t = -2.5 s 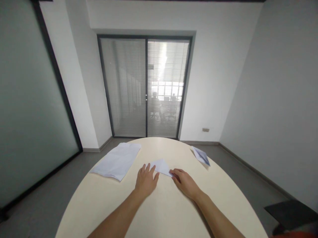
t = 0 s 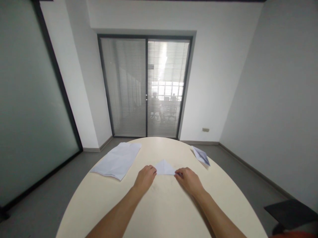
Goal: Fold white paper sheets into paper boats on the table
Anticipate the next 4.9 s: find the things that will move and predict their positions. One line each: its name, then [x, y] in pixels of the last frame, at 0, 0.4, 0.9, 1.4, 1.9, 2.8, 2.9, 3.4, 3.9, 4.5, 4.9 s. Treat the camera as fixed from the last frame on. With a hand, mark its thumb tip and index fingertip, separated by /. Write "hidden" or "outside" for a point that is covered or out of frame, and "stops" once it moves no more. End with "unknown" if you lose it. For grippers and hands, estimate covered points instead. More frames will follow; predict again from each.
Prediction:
folded white paper sheet: [164, 169] [165, 168] [164, 166] [165, 168] [166, 169] [165, 169] [165, 169] [163, 170] [163, 169] [163, 170] [165, 177]
left hand: [155, 172]/[157, 174] [155, 173]/[157, 173] [155, 171]/[157, 171] [152, 170]/[156, 168] [153, 167]/[155, 165] [156, 171]/[159, 165] [157, 172]/[159, 166] [155, 170]/[156, 160] [159, 173]/[160, 166] [161, 179]/[165, 175] [161, 181]/[164, 179]
right hand: [177, 175]/[176, 174] [177, 173]/[176, 174] [176, 170]/[175, 172] [180, 171]/[175, 169] [182, 171]/[175, 167] [176, 168]/[171, 163] [174, 169]/[169, 165] [169, 176]/[162, 174] [166, 182]/[161, 174] [168, 180]/[163, 173] [168, 183]/[165, 179]

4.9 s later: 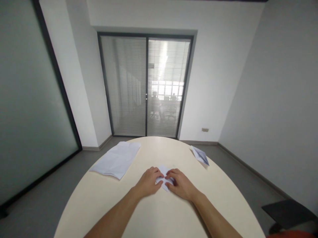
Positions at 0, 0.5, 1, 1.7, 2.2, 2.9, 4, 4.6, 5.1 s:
folded white paper sheet: [164, 177] [166, 182] [166, 185] [163, 177] [162, 174] [164, 170] [167, 172] [166, 174] [166, 175]
left hand: [161, 181]/[164, 178] [162, 183]/[164, 183] [163, 188]/[166, 183] [160, 180]/[162, 173] [158, 176]/[158, 173] [159, 178]/[160, 173] [161, 179]/[164, 178] [160, 181]/[163, 176] [161, 178]/[163, 176]
right hand: [168, 183]/[165, 179] [166, 188]/[163, 174] [167, 184]/[164, 173] [167, 184]/[163, 173] [165, 191]/[161, 180] [170, 176]/[166, 178] [167, 181]/[164, 183] [166, 192]/[162, 175] [166, 190]/[164, 173]

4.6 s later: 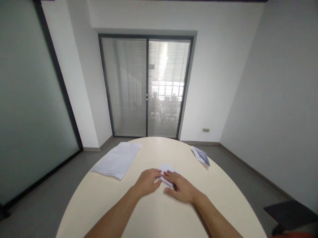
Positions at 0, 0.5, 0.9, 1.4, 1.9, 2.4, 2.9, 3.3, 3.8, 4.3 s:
folded white paper sheet: [166, 174] [166, 175] [166, 176] [168, 177] [168, 178] [168, 177] [167, 178] [166, 178] [167, 183] [167, 182]
left hand: [160, 180]/[164, 176] [161, 178]/[164, 176] [161, 175]/[162, 175] [157, 173]/[159, 173] [157, 172]/[158, 173] [156, 174]/[158, 171] [156, 174]/[160, 170] [156, 174]/[160, 173] [160, 178]/[163, 178] [161, 181]/[165, 177]
right hand: [166, 191]/[162, 175] [167, 189]/[165, 173] [169, 188]/[166, 173] [179, 176]/[176, 177] [180, 174]/[176, 174] [179, 175]/[175, 170] [177, 176]/[171, 172] [174, 178]/[169, 173] [170, 184]/[167, 179] [172, 180]/[168, 174]

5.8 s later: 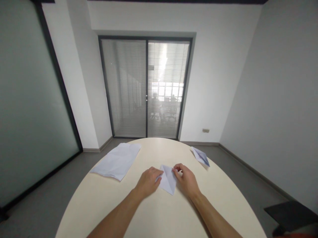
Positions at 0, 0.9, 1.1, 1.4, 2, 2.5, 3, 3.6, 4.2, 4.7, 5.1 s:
folded white paper sheet: [168, 179] [161, 171] [163, 173] [167, 178] [165, 175] [166, 175] [167, 173] stops
left hand: [160, 178]/[164, 174] [159, 173]/[164, 164] [157, 171]/[162, 169] [159, 174]/[162, 173] [163, 184]/[166, 179] [162, 181]/[164, 178] [161, 177]/[163, 176] [157, 173]/[159, 174] [154, 173]/[157, 170] [156, 177]/[162, 176] [158, 176]/[161, 175]
right hand: [175, 170]/[174, 170] [170, 181]/[164, 179] [169, 180]/[163, 177] [167, 191]/[164, 174] [171, 182]/[165, 176] [171, 189]/[167, 177] [171, 185]/[166, 176] [173, 177]/[170, 177] [176, 173]/[174, 172] [174, 177]/[169, 171] [173, 178]/[169, 174]

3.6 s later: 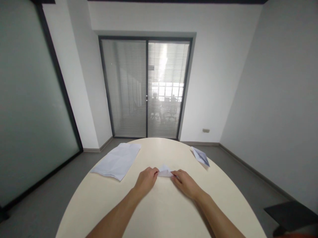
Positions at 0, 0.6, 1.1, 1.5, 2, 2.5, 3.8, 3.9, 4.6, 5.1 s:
left hand: [157, 173]/[158, 174] [154, 173]/[157, 170] [156, 176]/[161, 176] [158, 176]/[161, 175] [158, 174]/[161, 175] [160, 176]/[162, 177] [161, 183]/[165, 178] stops
right hand: [173, 177]/[169, 177] [175, 173]/[173, 172] [174, 176]/[169, 170] [172, 177]/[168, 174] [171, 175]/[168, 175] [172, 178]/[168, 176] [168, 182]/[162, 177] [168, 182]/[162, 177] [168, 183]/[163, 177] [170, 182]/[166, 176]

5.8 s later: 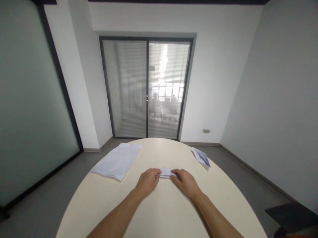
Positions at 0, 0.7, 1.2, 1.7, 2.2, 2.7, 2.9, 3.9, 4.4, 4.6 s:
folded white paper sheet: [166, 173] [165, 170] [165, 168] [165, 165] [164, 166] [163, 171] [163, 174] [163, 176] stops
left hand: [158, 175]/[162, 173] [153, 171]/[154, 171] [155, 171]/[156, 170] [157, 171]/[159, 169] [160, 172]/[162, 170] [162, 177]/[166, 178] [159, 175]/[163, 172] [161, 179]/[163, 171] [162, 183]/[165, 174] [163, 185]/[165, 174]
right hand: [173, 176]/[171, 172] [174, 171]/[171, 170] [175, 170]/[171, 168] [171, 174]/[167, 166] [170, 178]/[163, 168] [170, 178]/[164, 172] [170, 180]/[164, 175] [169, 184]/[164, 173] [168, 186]/[164, 175] [167, 186]/[164, 175]

